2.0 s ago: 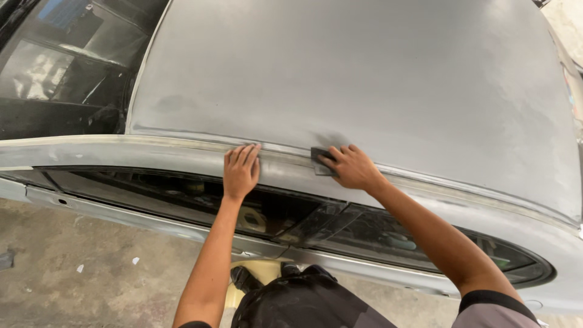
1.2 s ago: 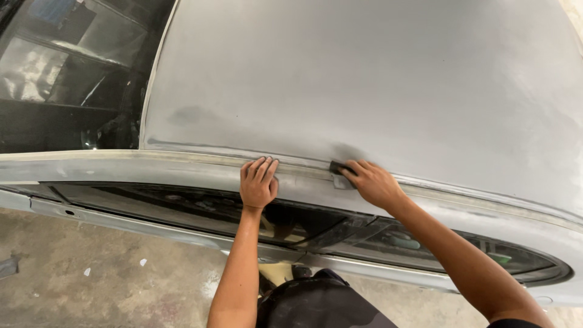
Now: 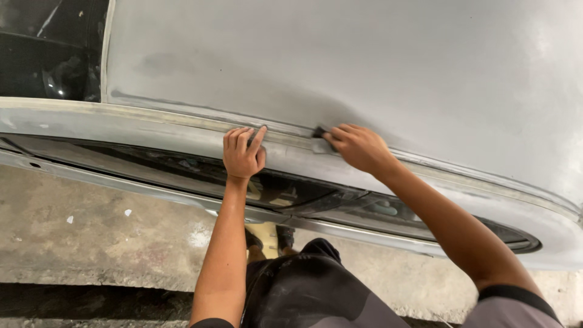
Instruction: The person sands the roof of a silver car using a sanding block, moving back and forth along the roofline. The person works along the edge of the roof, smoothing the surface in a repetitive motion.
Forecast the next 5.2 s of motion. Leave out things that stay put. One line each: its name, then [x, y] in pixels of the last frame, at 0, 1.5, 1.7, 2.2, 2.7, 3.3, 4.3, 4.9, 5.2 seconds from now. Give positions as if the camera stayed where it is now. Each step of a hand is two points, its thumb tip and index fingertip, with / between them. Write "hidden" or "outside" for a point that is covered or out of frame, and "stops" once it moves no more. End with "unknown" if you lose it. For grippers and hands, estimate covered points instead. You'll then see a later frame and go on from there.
sanding block wrapped in dark sandpaper: [328, 140] [292, 131] [291, 132] [308, 135] [310, 132] [304, 122] [297, 139] [282, 129] [300, 134]
left hand: [258, 144]/[264, 127] [264, 144]/[262, 136] [263, 144]/[261, 135] [262, 142]/[262, 133] [286, 143]/[297, 122] [297, 141]/[318, 116] [285, 162]/[305, 141] [268, 139]/[294, 125] [278, 141]/[306, 131]
right hand: [340, 144]/[327, 135] [302, 134]/[294, 126] [305, 136]/[296, 126] [315, 136]/[303, 127] [304, 153]/[302, 123] [310, 144]/[311, 123] [384, 156]/[381, 144] [380, 153]/[377, 145] [379, 155]/[376, 148]

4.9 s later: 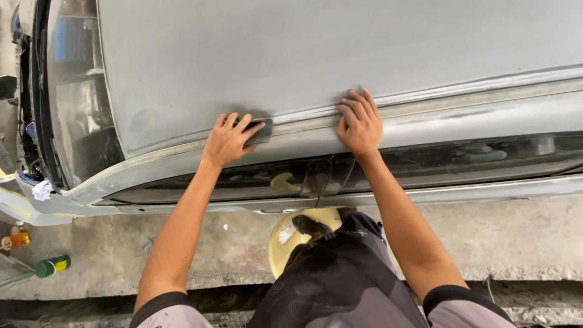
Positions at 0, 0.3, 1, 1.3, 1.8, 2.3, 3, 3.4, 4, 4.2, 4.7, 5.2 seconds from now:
sanding block wrapped in dark sandpaper: [253, 131] [273, 127] [250, 135] [269, 133] [269, 128] [236, 135] [258, 126] [236, 134] [197, 146] [258, 133] [265, 131] [230, 139]
left hand: [248, 144]/[260, 124] [259, 141]/[275, 123] [254, 138]/[269, 121] [270, 134]/[280, 121] [273, 138]/[275, 125] [242, 144]/[249, 125] [253, 137]/[259, 119] [226, 138]/[234, 126] [208, 145]/[215, 133] [242, 136]/[237, 133] [255, 140]/[256, 127] [236, 138]/[245, 126]
right hand: [350, 112]/[341, 106] [349, 114]/[341, 110] [359, 118]/[350, 106] [368, 114]/[361, 100] [379, 106]/[371, 93] [387, 109]/[376, 95] [302, 111]/[291, 92] [285, 120]/[271, 106] [290, 122]/[277, 109] stops

